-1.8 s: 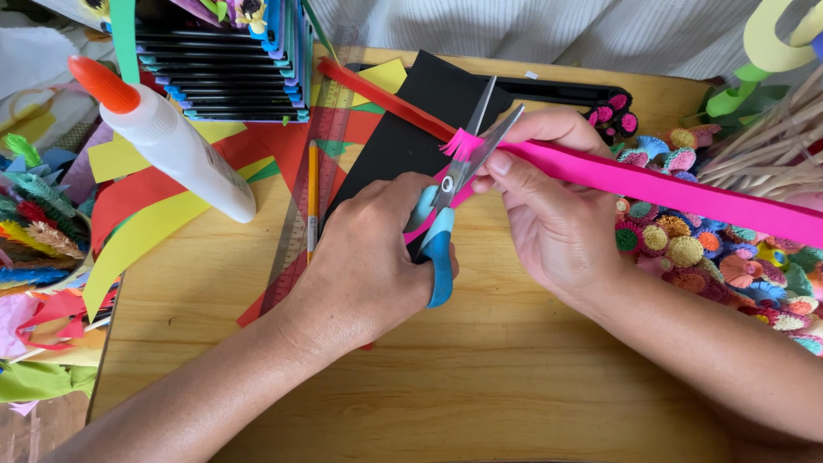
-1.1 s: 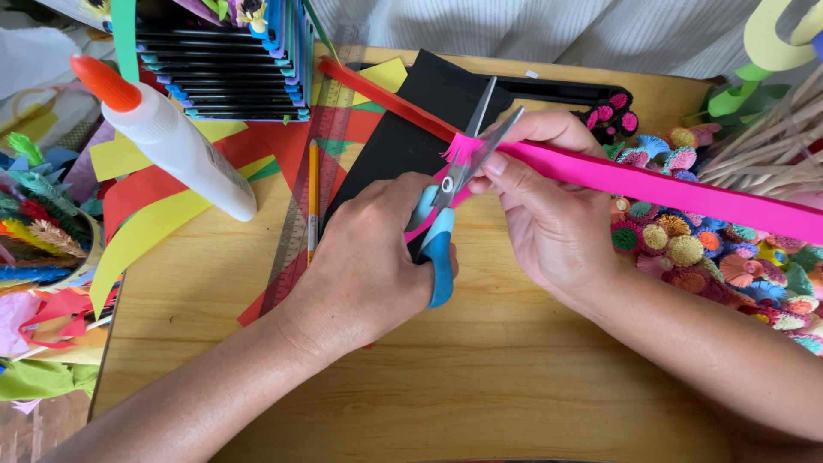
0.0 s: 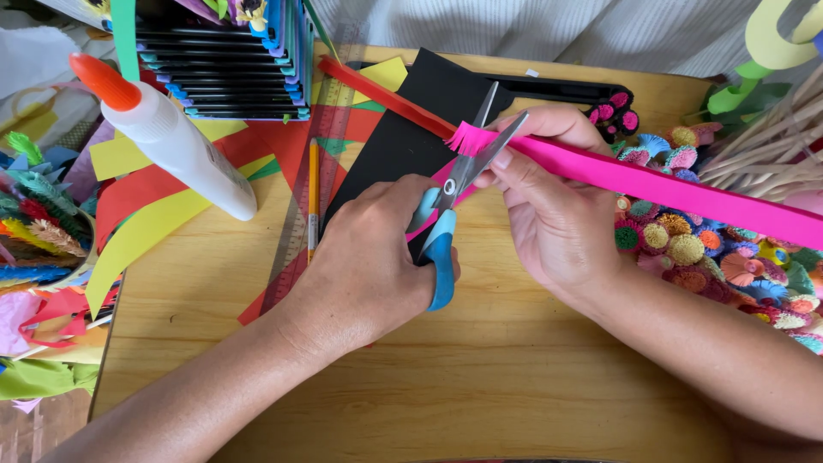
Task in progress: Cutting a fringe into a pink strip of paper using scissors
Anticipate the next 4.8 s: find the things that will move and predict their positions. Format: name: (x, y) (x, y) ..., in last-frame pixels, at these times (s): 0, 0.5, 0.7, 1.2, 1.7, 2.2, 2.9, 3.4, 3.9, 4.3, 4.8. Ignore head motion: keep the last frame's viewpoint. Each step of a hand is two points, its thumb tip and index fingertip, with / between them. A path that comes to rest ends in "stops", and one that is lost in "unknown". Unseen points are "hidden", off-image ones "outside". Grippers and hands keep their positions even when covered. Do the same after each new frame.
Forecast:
left hand: (437, 255)/(434, 230) (439, 253)/(441, 217) (441, 251)/(434, 218) (438, 247)/(451, 205) (439, 255)/(436, 228) (440, 254)/(437, 230) (440, 251)/(441, 209) (441, 249)/(438, 213) (437, 242)/(441, 211) (443, 252)/(448, 212) (444, 255)/(442, 224)
right hand: (494, 151)/(509, 133) (491, 159)/(508, 141) (488, 164)/(502, 142) (487, 164)/(501, 145) (506, 143)/(523, 123) (497, 151)/(508, 129) (489, 161)/(507, 141) (486, 162)/(501, 140) (485, 162)/(499, 141) (499, 148)/(515, 128) (500, 149)/(509, 127)

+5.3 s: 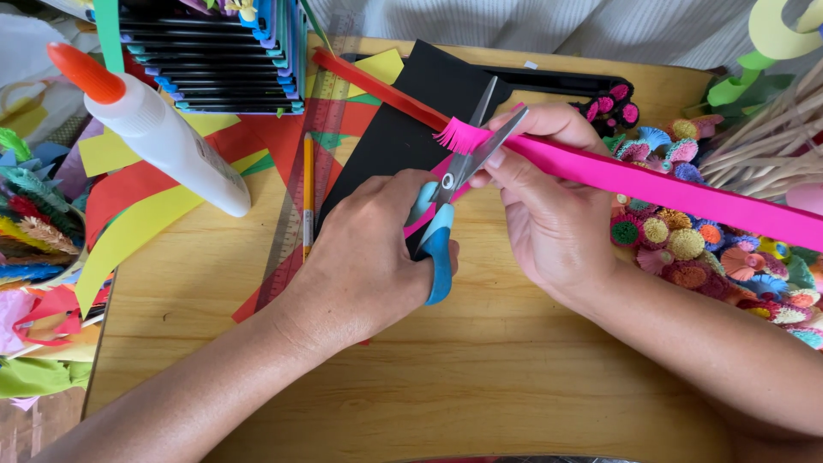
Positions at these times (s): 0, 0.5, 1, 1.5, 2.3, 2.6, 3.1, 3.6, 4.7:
left hand: (442, 249)/(446, 210) (444, 248)/(438, 207) (441, 245)/(438, 204) (438, 239)/(438, 199) (447, 252)/(443, 217) (448, 251)/(458, 194) (446, 250)/(442, 211) (445, 246)/(439, 211) (446, 257)/(424, 238)
right hand: (489, 151)/(505, 130) (481, 159)/(498, 140) (480, 160)/(496, 143) (479, 161)/(493, 142) (496, 148)/(506, 122) (489, 153)/(502, 130) (483, 156)/(501, 136) (479, 162)/(494, 146) (490, 154)/(507, 136)

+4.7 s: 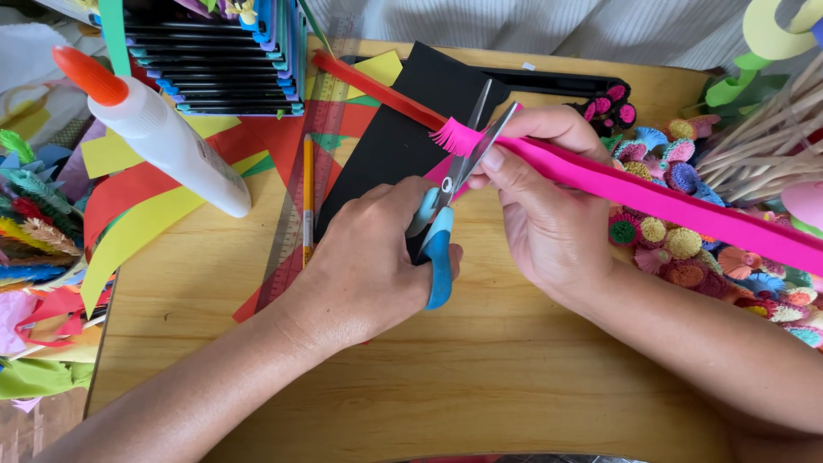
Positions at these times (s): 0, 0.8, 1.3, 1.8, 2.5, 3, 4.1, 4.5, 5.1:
left hand: (445, 256)/(423, 237) (446, 252)/(431, 238) (445, 262)/(422, 246) (442, 258)/(422, 243) (443, 264)/(422, 250) (442, 268)/(420, 251) (429, 259)/(417, 236) stops

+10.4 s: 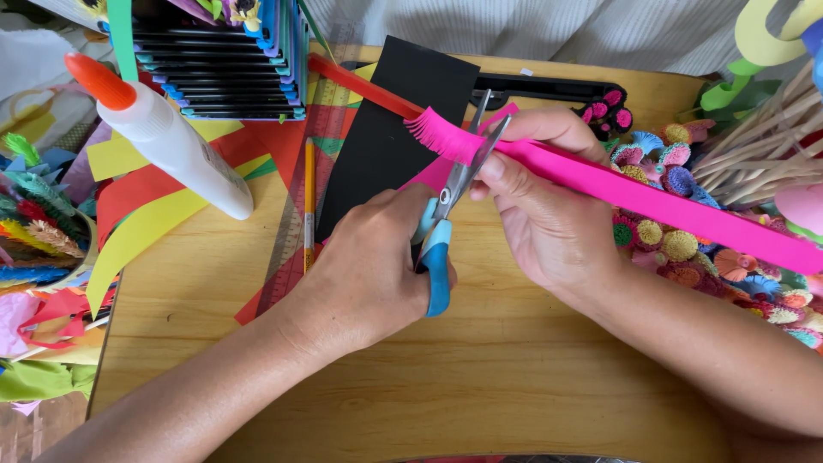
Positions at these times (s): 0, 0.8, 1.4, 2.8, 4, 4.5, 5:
left hand: (434, 270)/(419, 248) (425, 257)/(420, 234) (430, 273)/(418, 246) (427, 267)/(421, 236) (416, 260)/(413, 238) (426, 259)/(419, 237) (424, 266)/(432, 223)

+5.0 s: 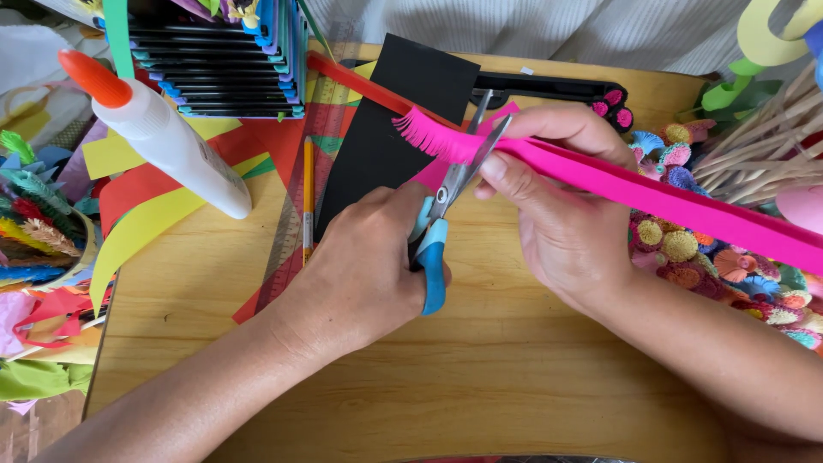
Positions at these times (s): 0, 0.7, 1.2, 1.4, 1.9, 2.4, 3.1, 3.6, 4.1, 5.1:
left hand: (424, 266)/(432, 223) (429, 267)/(413, 250) (432, 269)/(415, 256) (423, 263)/(411, 244) (424, 264)/(409, 247) (422, 261)/(409, 247) (433, 271)/(416, 257) (431, 272)/(418, 256) (432, 270)/(416, 256) (430, 267)/(412, 251)

